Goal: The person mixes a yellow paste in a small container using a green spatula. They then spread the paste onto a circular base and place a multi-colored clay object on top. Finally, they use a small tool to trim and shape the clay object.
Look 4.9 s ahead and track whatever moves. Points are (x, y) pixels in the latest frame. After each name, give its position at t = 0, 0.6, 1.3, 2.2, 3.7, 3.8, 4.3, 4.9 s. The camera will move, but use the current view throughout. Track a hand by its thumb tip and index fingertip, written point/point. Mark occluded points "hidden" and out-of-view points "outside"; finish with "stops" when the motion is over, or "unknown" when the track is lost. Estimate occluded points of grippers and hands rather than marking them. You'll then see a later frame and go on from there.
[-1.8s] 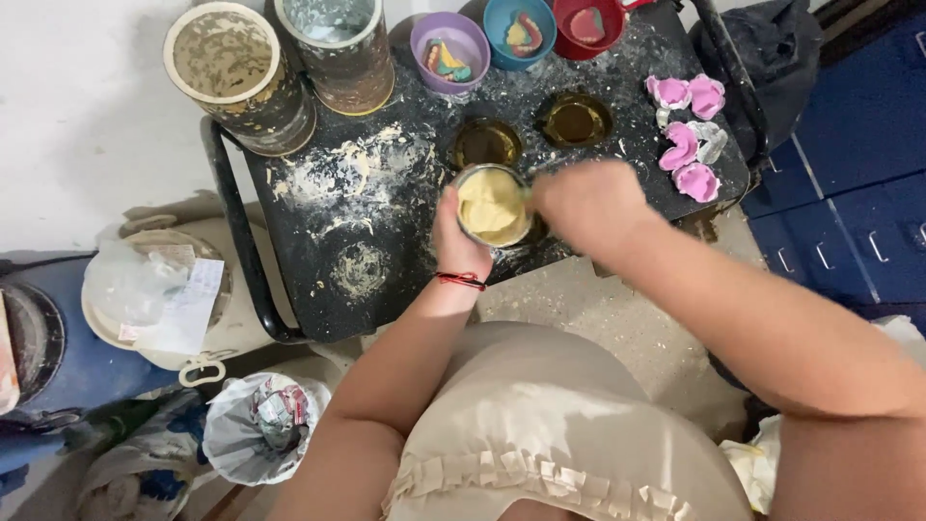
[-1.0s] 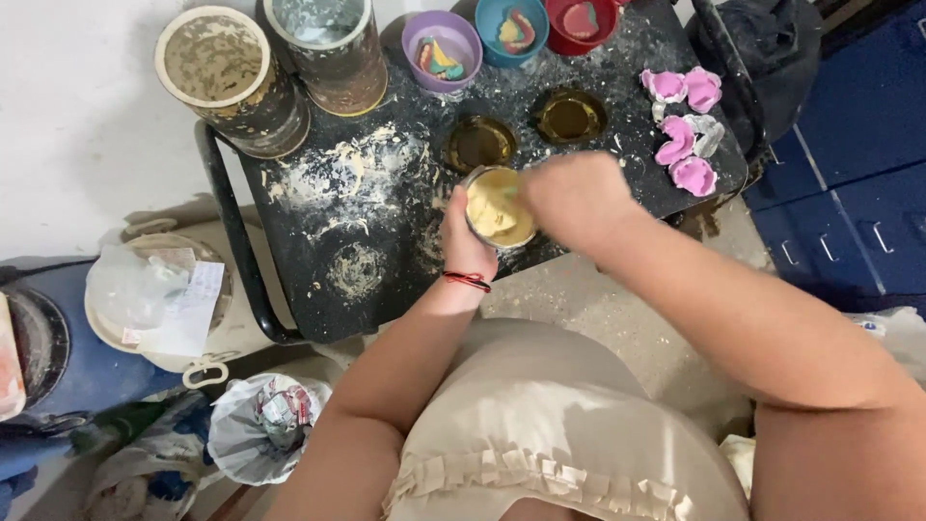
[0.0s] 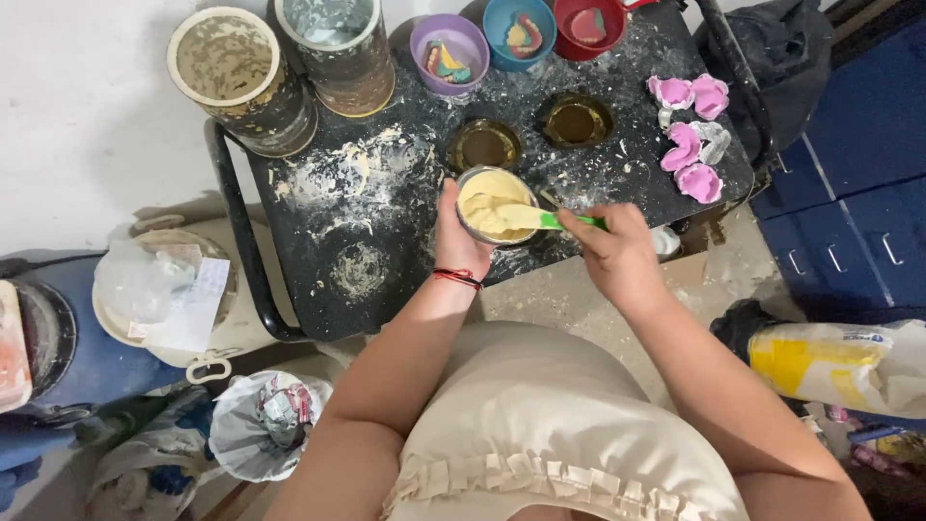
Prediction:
small gray mixing bowl: (496, 207) (489, 209) (506, 217) (506, 208) (451, 204) (453, 201) (488, 202) (478, 198)
green spatula: (550, 220) (562, 243) (537, 179) (541, 184) (540, 225) (541, 229) (523, 205) (534, 221)
left hand: (449, 180)/(472, 179) (447, 186)/(464, 181) (493, 201)/(493, 174) (481, 189)/(483, 166) (399, 192)/(427, 182) (402, 191)/(428, 182) (466, 186)/(463, 170) (427, 187)/(454, 173)
right hand: (582, 229)/(566, 218) (584, 246)/(586, 258) (573, 173)/(562, 171) (562, 177)/(559, 177) (559, 235)/(558, 222) (556, 239)/(556, 226) (537, 207)/(539, 206) (548, 232)/(541, 234)

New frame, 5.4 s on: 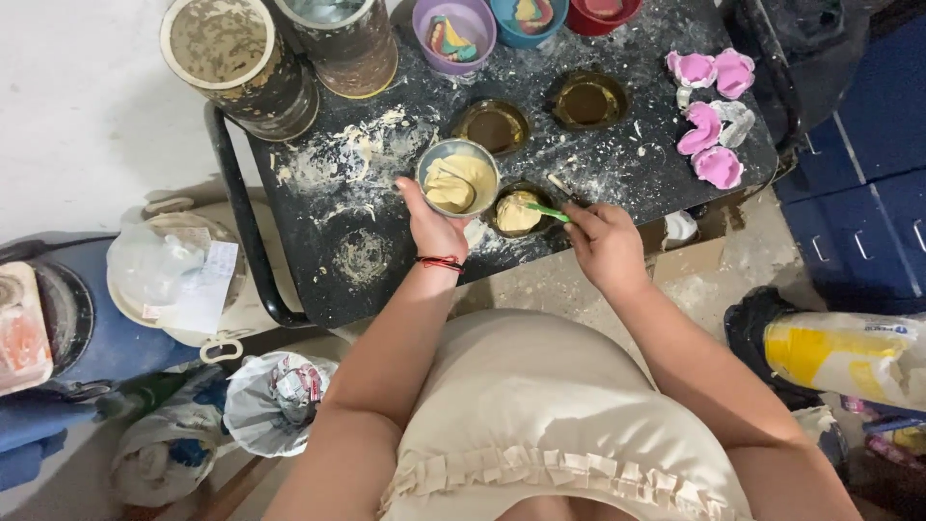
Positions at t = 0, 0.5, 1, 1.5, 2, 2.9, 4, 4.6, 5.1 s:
small gray mixing bowl: (457, 178) (504, 197) (502, 194) (508, 188) (461, 171) (450, 187) (494, 183) (492, 188) (509, 208)
green spatula: (550, 213) (522, 205) (524, 202) (516, 237) (557, 208) (548, 208) (530, 191) (547, 212) (569, 177)
left hand: (400, 176)/(427, 167) (467, 175)/(478, 161) (477, 173)/(475, 159) (494, 185)/(491, 158) (411, 154)/(426, 154) (399, 178)/(415, 161) (453, 160)/(471, 152) (459, 161)/(472, 152) (465, 160)/(504, 165)
right hand: (570, 224)/(568, 208) (540, 218)/(534, 206) (542, 215)/(537, 203) (523, 248)/(512, 243) (568, 214)/(558, 212) (573, 215)/(549, 204) (559, 205)/(544, 187) (564, 217)/(557, 218) (585, 190)/(579, 173)

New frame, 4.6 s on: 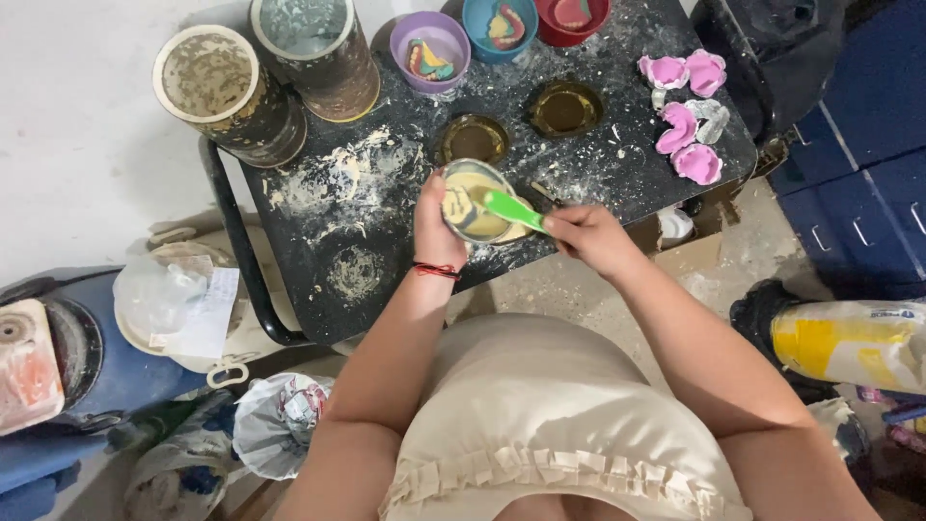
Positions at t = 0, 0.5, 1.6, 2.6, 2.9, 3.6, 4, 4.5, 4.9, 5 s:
small gray mixing bowl: (476, 200) (492, 218) (498, 220) (495, 175) (508, 177) (488, 183) (490, 181) stops
green spatula: (530, 219) (546, 184) (504, 207) (523, 180) (522, 188) (487, 217) (501, 177) (508, 194) (491, 203) (496, 201)
left hand: (442, 176)/(455, 167) (446, 174)/(484, 177) (470, 158)/(501, 181) (484, 163)/(483, 123) (471, 175)/(485, 126) (447, 161)/(472, 131) (458, 163)/(476, 133) (467, 164)/(474, 135) stops
right hand: (547, 222)/(540, 224) (563, 195)/(555, 180) (528, 196)/(520, 194) (553, 198)/(544, 183) (547, 211)/(543, 202) (531, 250)/(521, 241) (538, 204)/(529, 186) (537, 220)/(534, 215) stops

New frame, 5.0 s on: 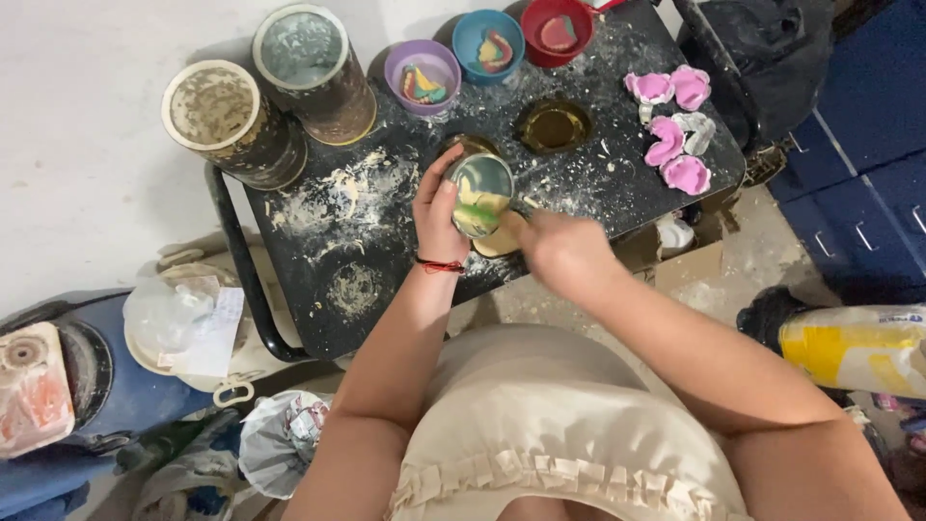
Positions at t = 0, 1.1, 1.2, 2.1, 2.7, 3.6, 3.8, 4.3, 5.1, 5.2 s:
small gray mixing bowl: (479, 192) (459, 189) (453, 188) (466, 200) (411, 201) (433, 225) (450, 222) (450, 212) (416, 223) (393, 225)
green spatula: (486, 217) (472, 239) (480, 231) (502, 217) (529, 211) (521, 229) (507, 204) (486, 271) (470, 239) (481, 241)
left hand: (456, 178)/(459, 154) (398, 201)/(435, 156) (398, 188)/(425, 150) (472, 196)/(457, 160) (367, 200)/(378, 184) (397, 204)/(414, 195) (458, 213)/(442, 186) (444, 235)/(433, 181) (374, 207)/(398, 197) (350, 212)/(378, 203)
right hand: (529, 236)/(520, 227) (491, 258)/(476, 247) (504, 250)/(486, 244) (520, 246)/(518, 223) (544, 232)/(532, 221) (554, 232)/(535, 223) (544, 217)/(529, 193) (511, 286)/(493, 279) (500, 249)/(484, 237) (508, 251)/(494, 241)

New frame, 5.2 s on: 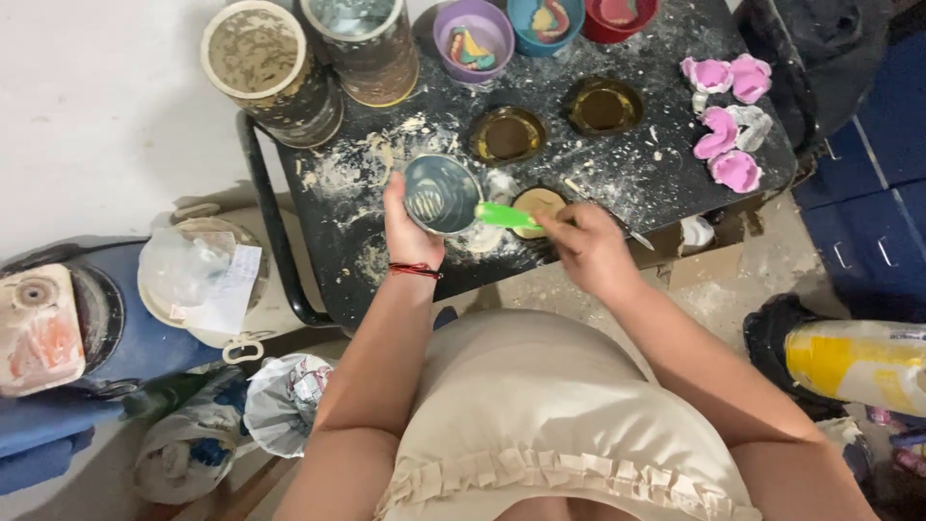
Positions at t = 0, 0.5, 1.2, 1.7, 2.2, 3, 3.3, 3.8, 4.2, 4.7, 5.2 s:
small gray mixing bowl: (440, 194) (427, 170) (432, 173) stops
green spatula: (524, 220) (482, 144) (423, 164) stops
pink and teal denture model: (618, 10) (618, 10) (618, 10) (618, 10) outside outside outside (832, 219) (717, 446) (711, 366) (579, 218)
left hand: (396, 177)/(422, 170) (410, 175)/(402, 163) (415, 199)/(404, 193) (417, 205)/(402, 199) (458, 263)/(452, 253) (488, 265)/(484, 253) (477, 290)/(475, 277) (431, 342)/(436, 326) (457, 362)/(462, 347) (542, 259)/(520, 189) (543, 255)/(525, 176)
right hand: (551, 232)/(538, 221) (478, 178)/(481, 176) (453, 201)/(440, 193) (491, 150)/(496, 138) (612, 14)/(588, 15) outside outside (822, 230)/(848, 216) (717, 438)/(725, 440) (703, 368)/(720, 363) (576, 216)/(576, 197)

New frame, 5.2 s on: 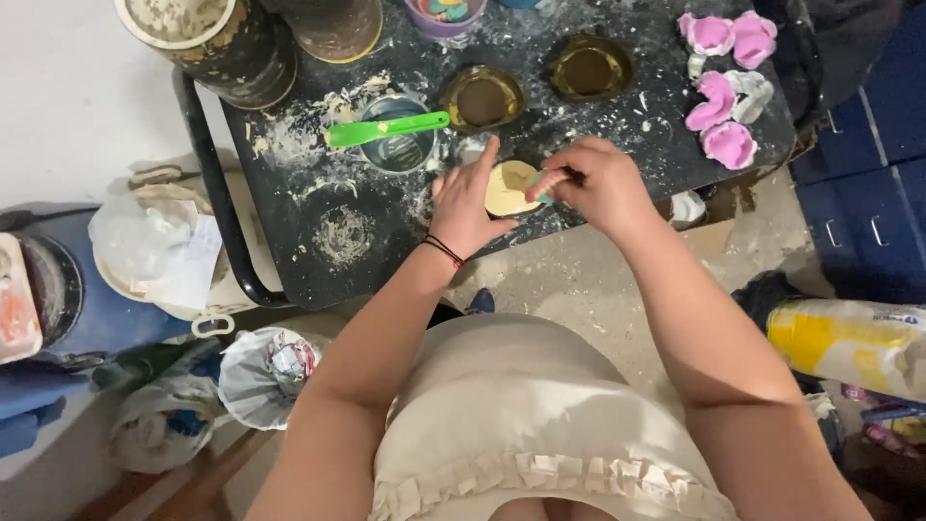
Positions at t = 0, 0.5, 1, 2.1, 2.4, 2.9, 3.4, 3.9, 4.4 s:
pink and teal denture model: (550, 185) (518, 199) stops
left hand: (513, 226)/(494, 138) (511, 238)/(492, 150) (504, 242)/(477, 178) (509, 241)/(498, 194) (509, 243)/(497, 198) (511, 244)/(493, 194) (507, 238)/(496, 199) (506, 236)/(495, 198) (511, 249)/(471, 184)
right hand: (548, 183)/(548, 163) (515, 188)/(516, 176) (553, 164)/(562, 155) (533, 195)/(527, 179) (530, 198)/(526, 181) (531, 200)/(530, 176) (529, 201)/(528, 182) (529, 201)/(528, 182) (555, 197)/(558, 155)

